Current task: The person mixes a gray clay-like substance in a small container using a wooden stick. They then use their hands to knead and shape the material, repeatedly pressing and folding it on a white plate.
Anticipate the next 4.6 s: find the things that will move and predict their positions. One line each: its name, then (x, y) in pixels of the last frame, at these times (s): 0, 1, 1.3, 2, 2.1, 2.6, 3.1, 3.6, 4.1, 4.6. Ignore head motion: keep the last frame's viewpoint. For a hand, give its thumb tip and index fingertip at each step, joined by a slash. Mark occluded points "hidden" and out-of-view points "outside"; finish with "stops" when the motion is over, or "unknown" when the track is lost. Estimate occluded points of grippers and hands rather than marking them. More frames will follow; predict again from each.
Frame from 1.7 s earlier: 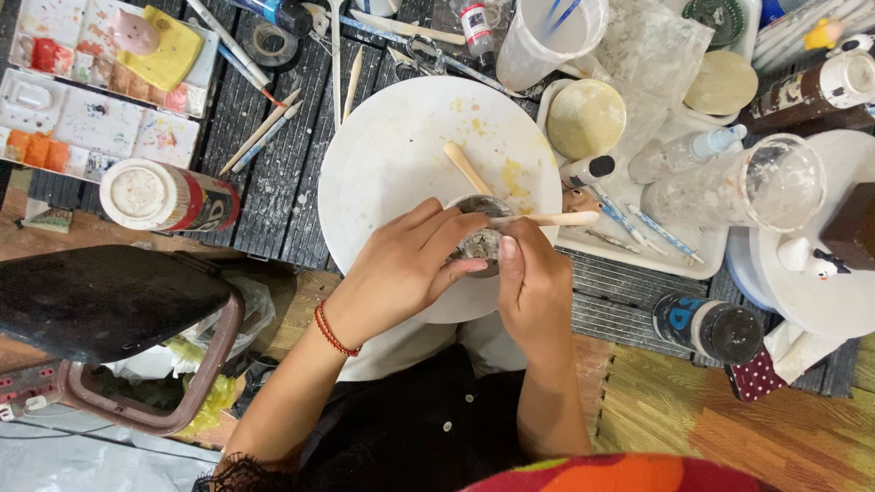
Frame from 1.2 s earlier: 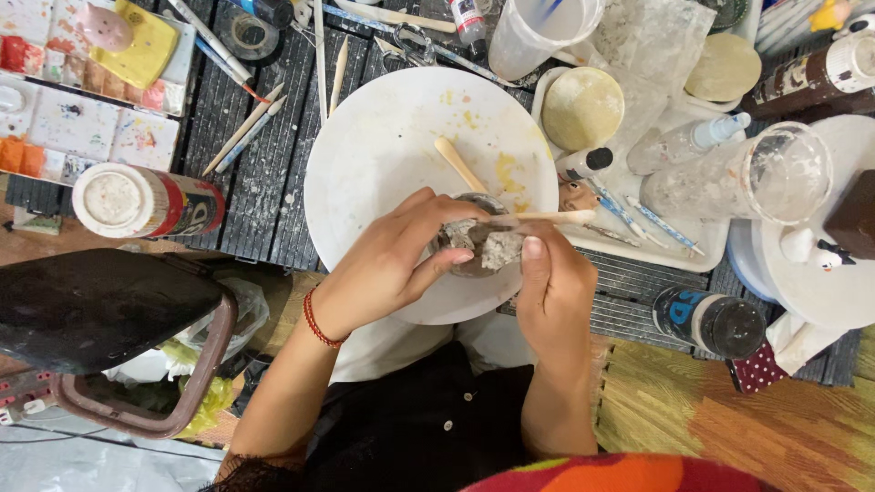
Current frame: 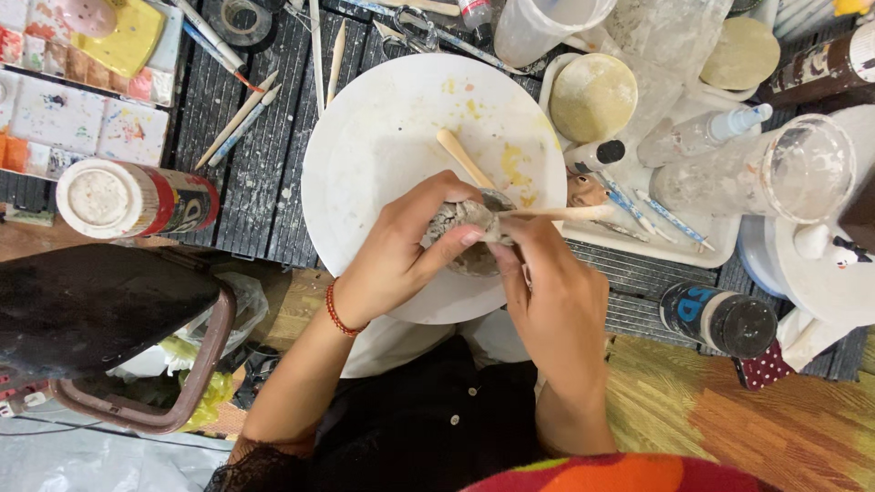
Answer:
gray clay lump: (459, 221) (414, 194) (403, 190) (409, 222) (413, 228) (413, 231) (416, 233) (406, 234) (373, 242) (352, 258)
small plastic cup of gray clay: (481, 232) (488, 220) (490, 214) (492, 180) stops
left hand: (480, 233)/(475, 203) (421, 189)/(426, 192) (390, 179)/(412, 183) (394, 212)/(417, 209) (398, 222)/(420, 219) (398, 226)/(420, 222) (406, 230)/(422, 229) (390, 231)/(412, 228) (348, 243)/(380, 229) (334, 266)/(362, 245)
right hand: (494, 243)/(504, 225) (486, 236)/(519, 232) (506, 231)/(499, 202) (448, 261)/(454, 234) (446, 253)/(451, 223) (479, 242)/(487, 236) (526, 254)/(536, 240) (527, 248)/(543, 243) (505, 205)/(528, 206) (477, 270)/(493, 222)

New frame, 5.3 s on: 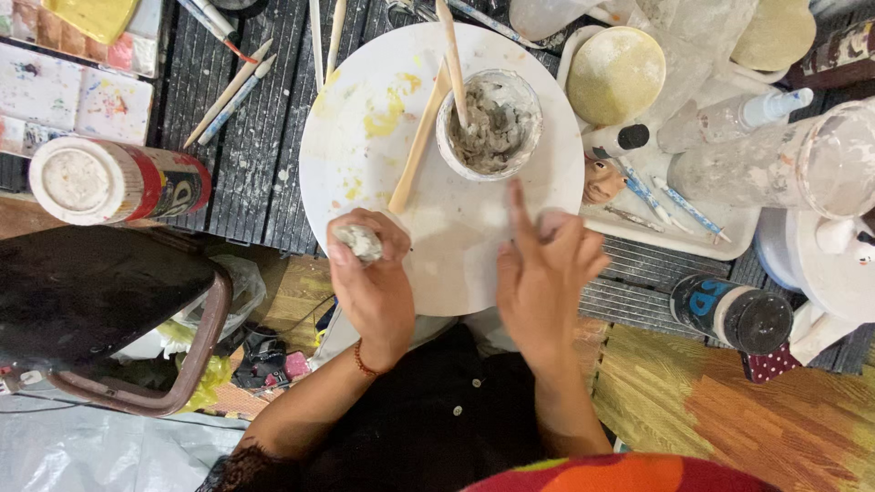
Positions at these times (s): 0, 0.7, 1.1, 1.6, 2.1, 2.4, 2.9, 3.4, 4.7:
gray clay lump: (360, 242) (389, 256) (393, 257) (388, 256) (388, 256) (387, 255) (385, 255) (388, 254) (379, 243)
left hand: (337, 245)/(376, 238) (370, 264)/(401, 244) (373, 263)/(404, 245) (367, 265)/(400, 243) (366, 262)/(398, 242) (364, 264)/(398, 242) (366, 264)/(397, 244) (368, 261)/(397, 242) (361, 248)/(387, 230)
right hand: (503, 238)/(511, 184) (504, 244)/(511, 188) (466, 258)/(464, 202) (485, 239)/(480, 180) (478, 246)/(454, 200) (460, 263)/(439, 212) (466, 256)/(470, 209) (454, 222)/(460, 199) (503, 145)/(517, 142)

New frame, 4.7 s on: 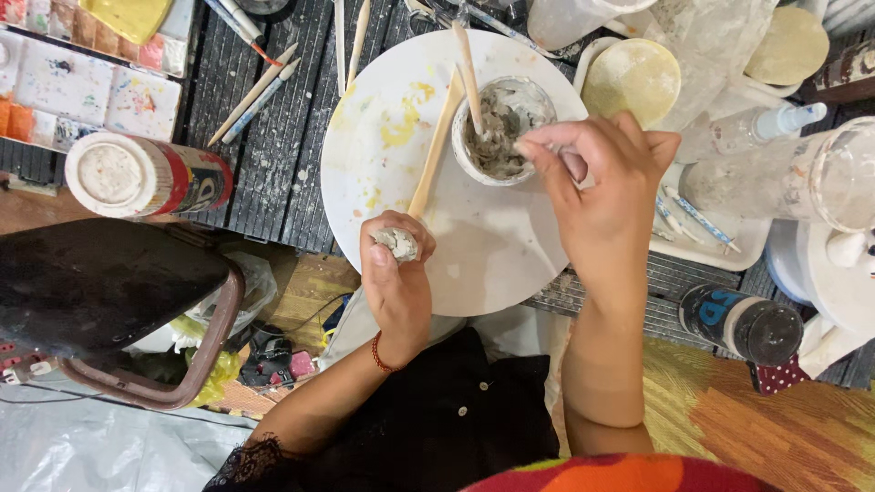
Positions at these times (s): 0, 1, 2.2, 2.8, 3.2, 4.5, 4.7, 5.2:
gray clay lump: (396, 243) (402, 239) (489, 182) (534, 194) (562, 197) (568, 226) (598, 239) (562, 205)
left hand: (379, 247)/(404, 231) (386, 240)/(408, 231) (528, 190)/(511, 167) (550, 224)/(559, 162) (535, 219)/(584, 157) (562, 197)/(563, 180) (563, 191)/(585, 170) (563, 193)/(579, 173)
right hand: (520, 150)/(534, 147) (474, 228)/(484, 206) (540, 184)/(551, 183) (557, 202)/(566, 165) (565, 208)/(588, 181) (586, 212)/(582, 207) (582, 209)/(582, 201) (548, 212)/(580, 198)

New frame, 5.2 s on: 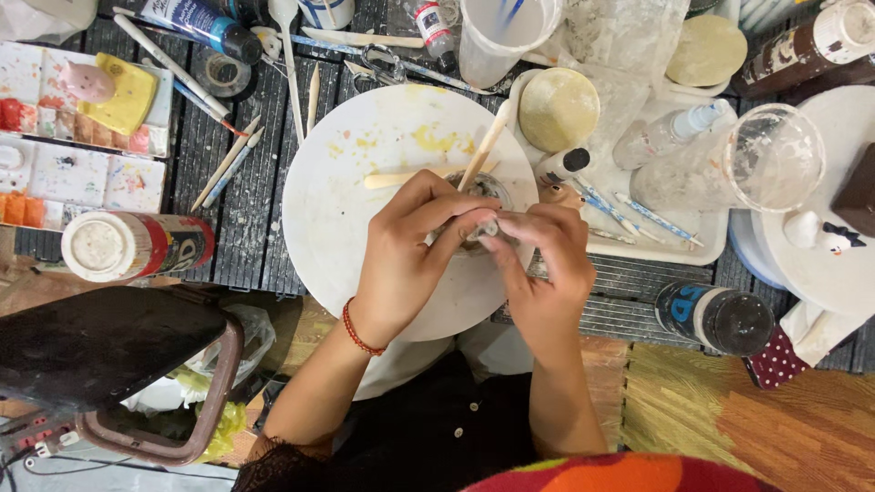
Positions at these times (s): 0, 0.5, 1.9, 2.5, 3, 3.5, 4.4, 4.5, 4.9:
gray clay lump: (488, 228) (504, 209) (479, 211) (478, 213) (466, 208) (474, 197) (457, 203) (455, 201) (450, 193)
left hand: (482, 218)/(491, 198) (471, 212)/(474, 190) (468, 224)/(476, 191) (466, 228)/(474, 190) (456, 218)/(465, 188) (453, 217)/(460, 184) (457, 208)/(461, 191) (452, 205)/(457, 187) (443, 203)/(459, 165)
right hand: (483, 236)/(505, 220) (509, 216)/(525, 203) (506, 223)/(514, 219) (485, 223)/(497, 206) (498, 215)/(502, 215) (474, 225)/(496, 195) (466, 222)/(495, 223) (461, 222)/(494, 226) (482, 225)/(486, 207)

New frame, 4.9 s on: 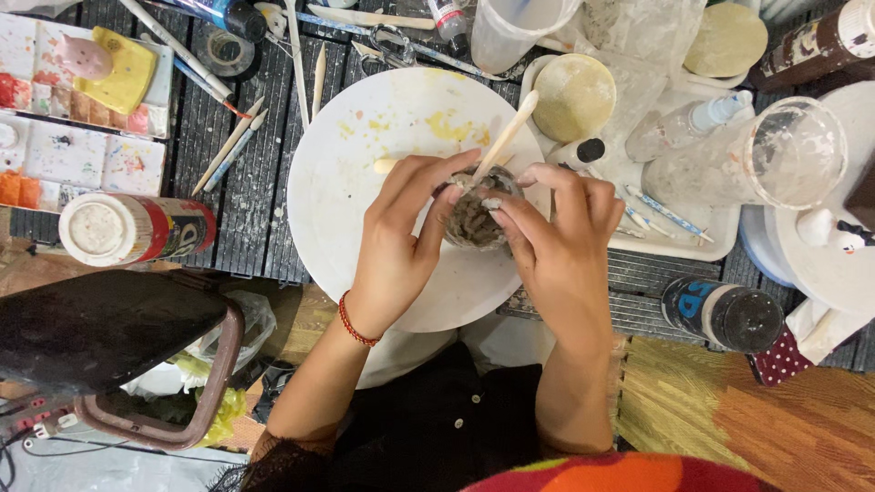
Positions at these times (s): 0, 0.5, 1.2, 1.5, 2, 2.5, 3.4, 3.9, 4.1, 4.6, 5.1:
gray clay lump: (462, 183) (489, 203) (505, 192) (509, 199) (496, 202) (495, 210) (494, 211) (494, 203) (491, 203) (487, 211) (491, 215)
left hand: (455, 194)/(472, 154) (487, 222)/(482, 177) (482, 216)/(485, 169) (477, 217)/(482, 195) (479, 210)/(477, 192) (483, 222)/(492, 192) (485, 218)/(488, 197) (458, 221)/(499, 178) (474, 215)/(489, 177) (479, 215)/(479, 196) (480, 226)/(475, 204)
right hand: (493, 218)/(499, 199) (482, 204)/(496, 191) (506, 196)/(520, 186) (506, 200)/(521, 190) (501, 213)/(509, 196) (499, 216)/(510, 202) (498, 220)/(508, 200) (499, 215)/(511, 190) (493, 222)/(510, 189) (493, 219)/(500, 198) (496, 222)/(507, 207)

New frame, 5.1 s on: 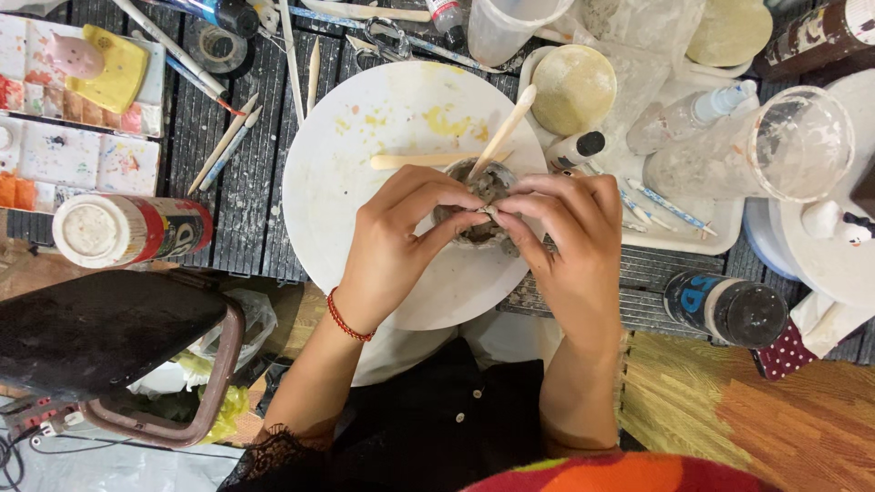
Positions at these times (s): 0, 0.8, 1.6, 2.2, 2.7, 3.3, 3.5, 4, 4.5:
gray clay lump: (489, 210) (496, 206) (553, 235) (485, 223) (470, 218) (461, 204) (464, 201) (480, 205) (473, 198)
left hand: (477, 222)/(473, 199) (471, 214)/(487, 189) (470, 226)/(479, 187) (502, 253)/(480, 199) (492, 246)/(463, 200) (478, 229)/(449, 185) (480, 226)/(453, 184) (480, 233)/(470, 194) (475, 227)/(462, 192)
right hand: (494, 217)/(505, 202) (499, 218)/(514, 206) (536, 253)/(561, 216) (502, 219)/(499, 207) (482, 213)/(503, 213) (484, 203)/(508, 208) (478, 213)/(507, 211) (478, 233)/(506, 192) (476, 205)/(493, 193)

